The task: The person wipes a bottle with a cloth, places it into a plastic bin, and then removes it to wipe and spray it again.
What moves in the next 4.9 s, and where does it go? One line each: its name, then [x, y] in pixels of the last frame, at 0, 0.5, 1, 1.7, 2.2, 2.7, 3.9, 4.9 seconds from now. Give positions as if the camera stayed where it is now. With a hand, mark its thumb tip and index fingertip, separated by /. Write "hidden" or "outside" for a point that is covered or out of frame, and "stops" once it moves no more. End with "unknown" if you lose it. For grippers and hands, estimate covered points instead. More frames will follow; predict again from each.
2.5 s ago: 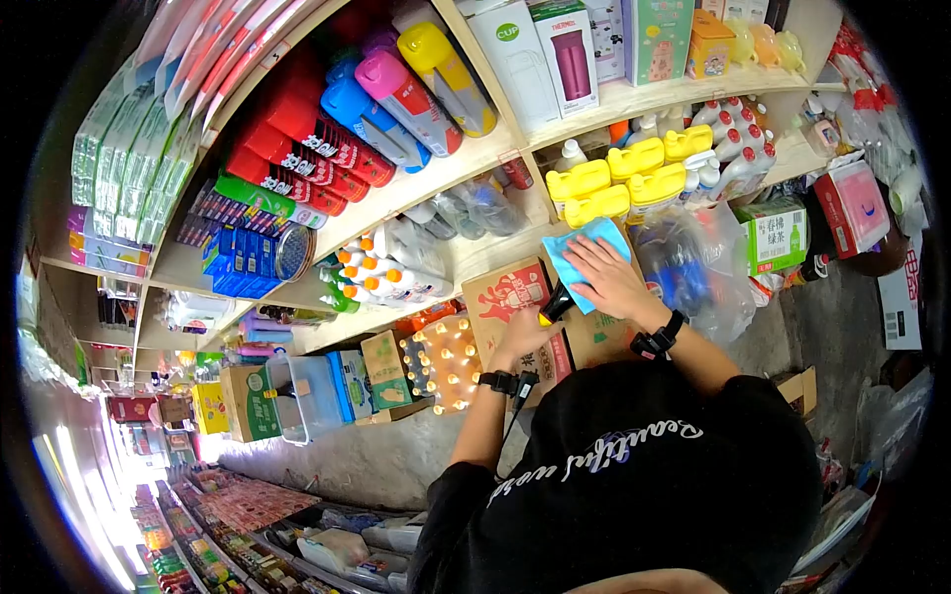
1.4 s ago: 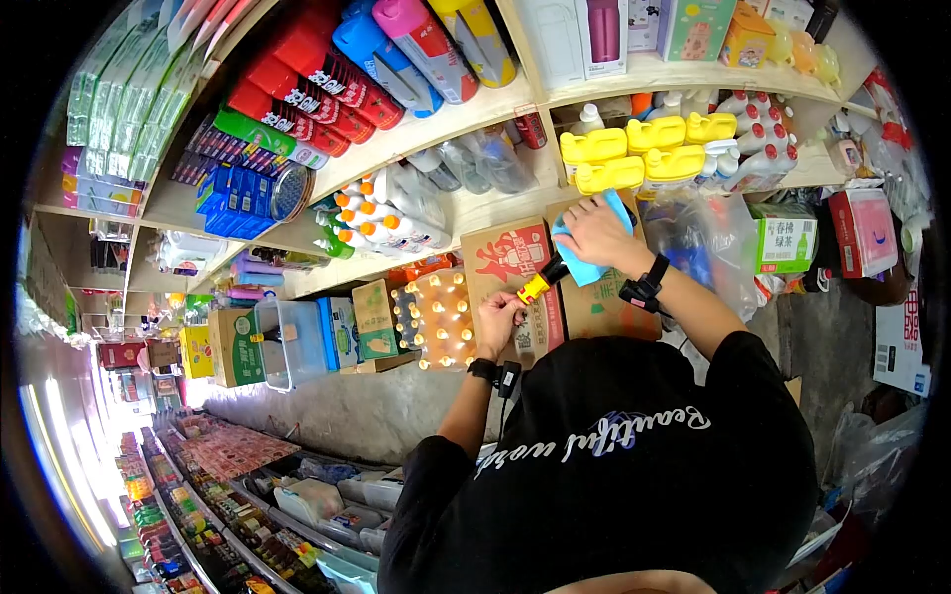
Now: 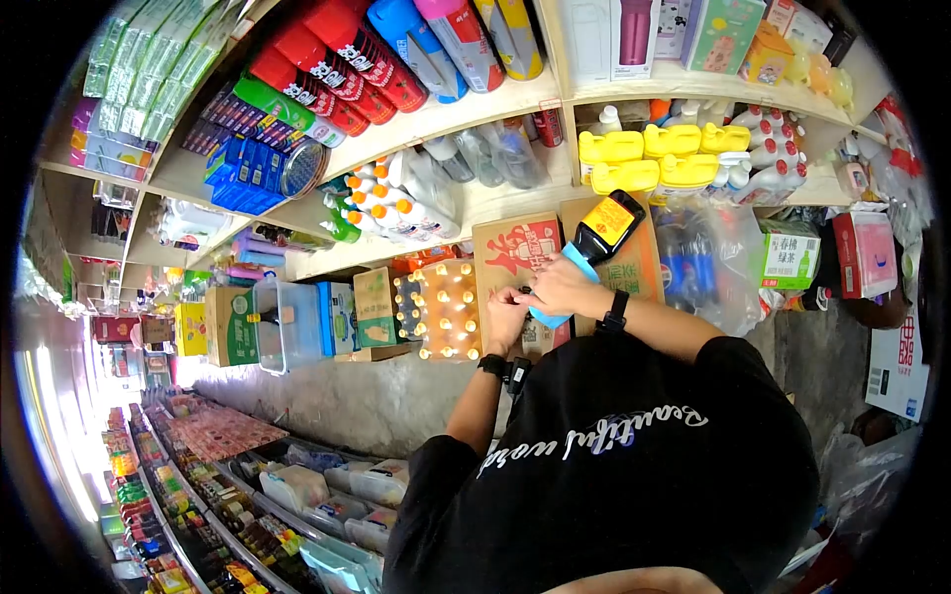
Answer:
dark glass bottle with yellow label and cap: [597, 236] [595, 237] [595, 236] [597, 235] [598, 234] [598, 235] [596, 234] [585, 261]
blue cleaning cloth: [565, 285] [569, 286] [567, 285] [569, 286] [563, 296] [574, 303] [547, 288] [613, 222]
left hand: [526, 297]/[524, 300] [535, 301]/[531, 300] [532, 305]/[530, 302] [516, 294]/[518, 293] [500, 290]/[513, 288] stops
right hand: [522, 302]/[544, 289] [531, 300]/[553, 300] [535, 318]/[553, 298] [542, 315]/[549, 302] [533, 321]/[546, 305] [557, 320]/[557, 307] [542, 276]/[527, 256] [624, 246]/[620, 213]

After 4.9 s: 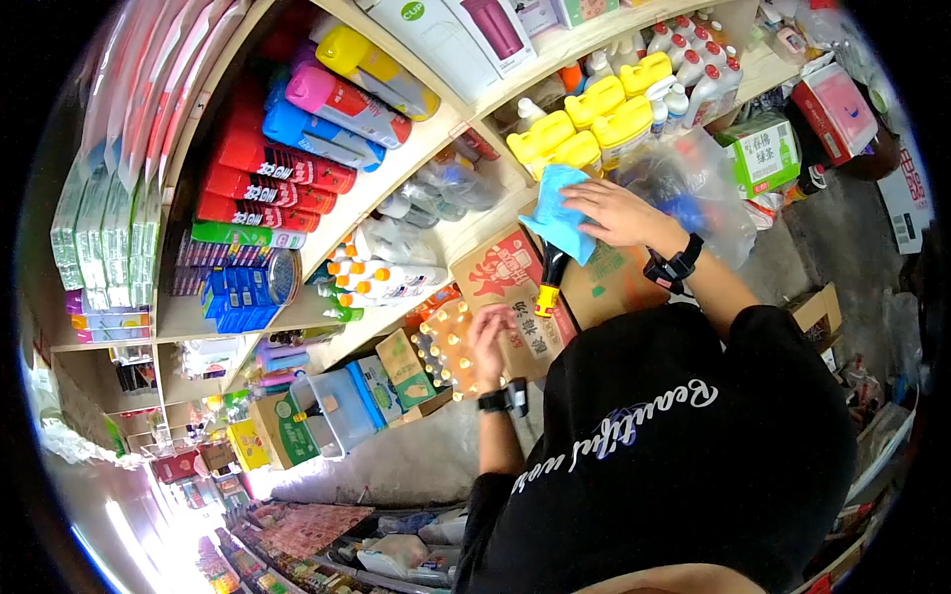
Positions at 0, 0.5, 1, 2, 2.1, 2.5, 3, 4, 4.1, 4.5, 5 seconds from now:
dark glass bottle with yellow label and cap: [556, 260] [556, 260] [556, 260] [557, 257] [555, 256] [556, 257] [567, 277] hidden hidden hidden hidden
blue cleaning cloth: [562, 212] [558, 214] [557, 213] [566, 218] [567, 217] [578, 217] [598, 236] [612, 222] [612, 222] [615, 214] [601, 211]
left hand: [493, 317]/[504, 308] [512, 587]/outside [472, 529]/[459, 575] [575, 270]/[541, 267] [573, 268]/[542, 269] [562, 273]/[539, 265] [573, 294]/[553, 279] [580, 244]/[563, 232] [580, 230]/[563, 219] [591, 188]/[577, 178] [589, 174]/[576, 166]
right hand: [583, 229]/[565, 200] [599, 232]/[588, 214] [597, 233]/[591, 217] [540, 231]/[539, 217] [541, 231]/[540, 217] [543, 229]/[552, 213] [557, 245]/[569, 224] [562, 253]/[572, 248] [558, 249]/[568, 244] [547, 242]/[560, 237] [540, 235]/[555, 229]

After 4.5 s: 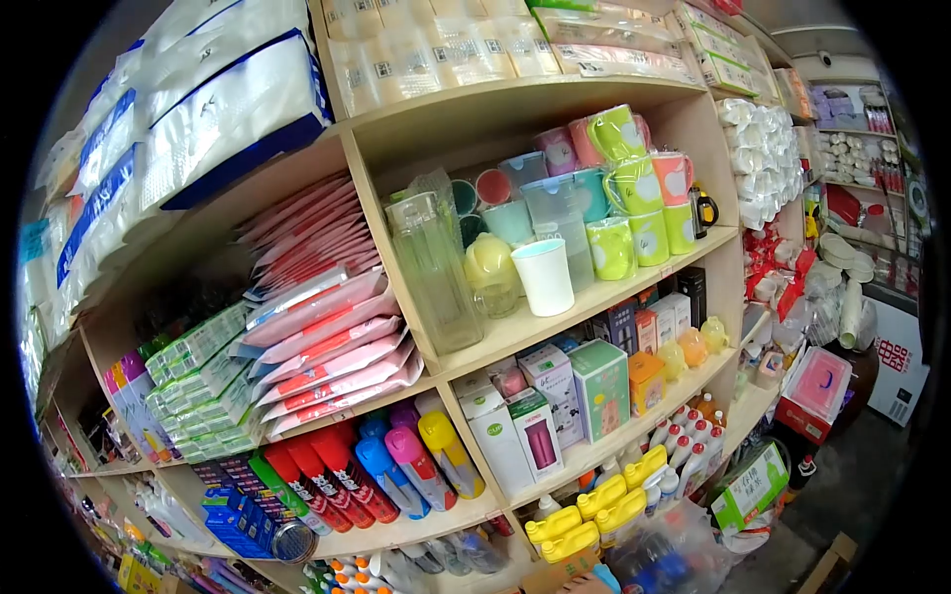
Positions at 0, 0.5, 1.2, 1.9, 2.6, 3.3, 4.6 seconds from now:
blue cleaning cloth: [603, 578] [593, 577] [579, 576] outside stops
left hand: [586, 562]/[577, 555] [586, 553]/[577, 548] [586, 566]/[581, 563] outside outside stops

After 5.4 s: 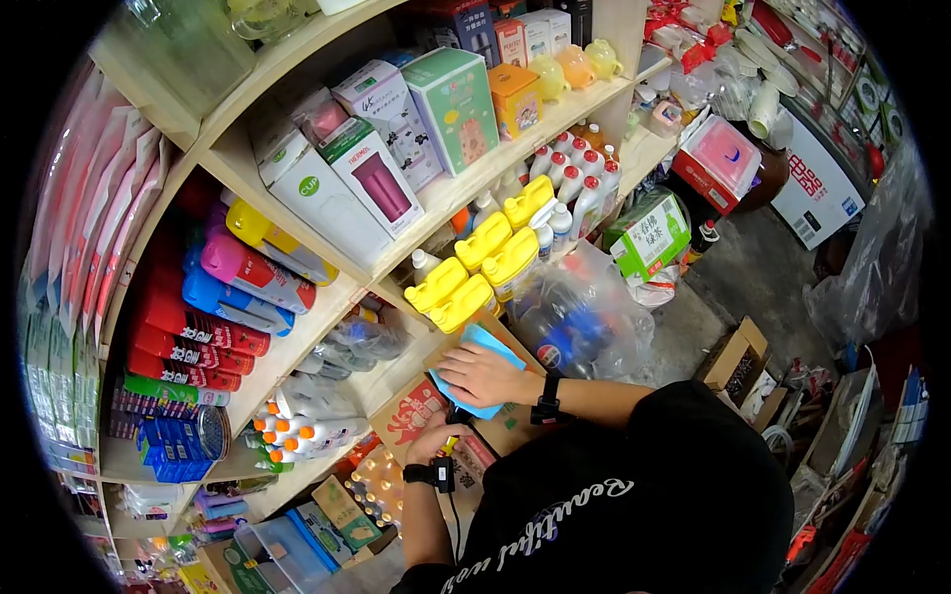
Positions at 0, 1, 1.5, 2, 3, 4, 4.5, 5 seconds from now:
left hand: [468, 429]/[464, 428] [465, 431]/[461, 432] [465, 431]/[463, 430] [467, 430]/[463, 430] [468, 433]/[467, 435] [464, 431]/[465, 437] [474, 429]/[473, 429] [487, 434]/[486, 437]
right hand: [452, 390]/[445, 374] [453, 388]/[440, 372] [453, 388]/[442, 372] [455, 385]/[446, 367] [455, 374]/[451, 343] [445, 341]/[460, 327] [440, 345]/[455, 333] [436, 355]/[450, 338]

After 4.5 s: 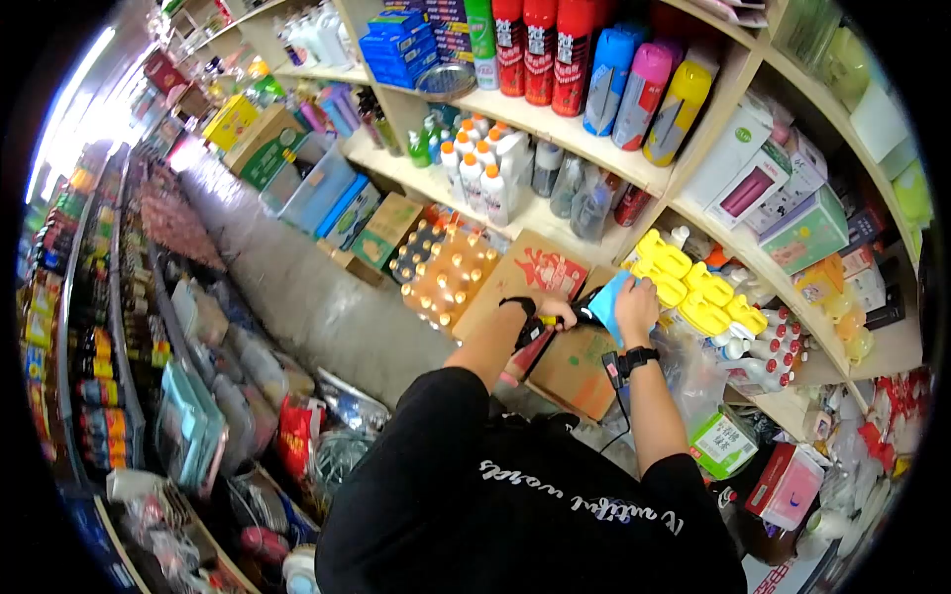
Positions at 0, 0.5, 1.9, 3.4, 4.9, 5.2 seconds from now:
blue cleaning cloth: [611, 303] [613, 308] [615, 298] [633, 286] [640, 299] [636, 299]

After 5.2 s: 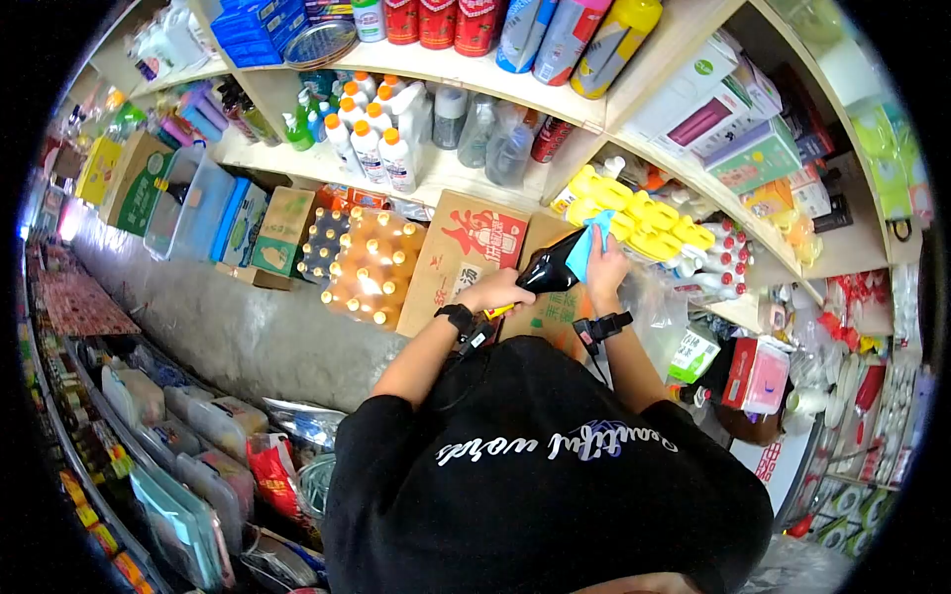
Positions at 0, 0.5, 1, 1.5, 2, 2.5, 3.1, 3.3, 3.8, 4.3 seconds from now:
blue cleaning cloth: [588, 247] [578, 243] [577, 250] [561, 264] [569, 284] [577, 316] [577, 312] [582, 310] stops
right hand: [596, 228]/[599, 237] [580, 235]/[588, 220] [569, 251]/[572, 231] [554, 278]/[552, 253] [568, 303]/[554, 286] [568, 335]/[563, 318] [561, 325]/[562, 293] [554, 318]/[558, 277] [552, 313]/[557, 271] [543, 324]/[539, 286]

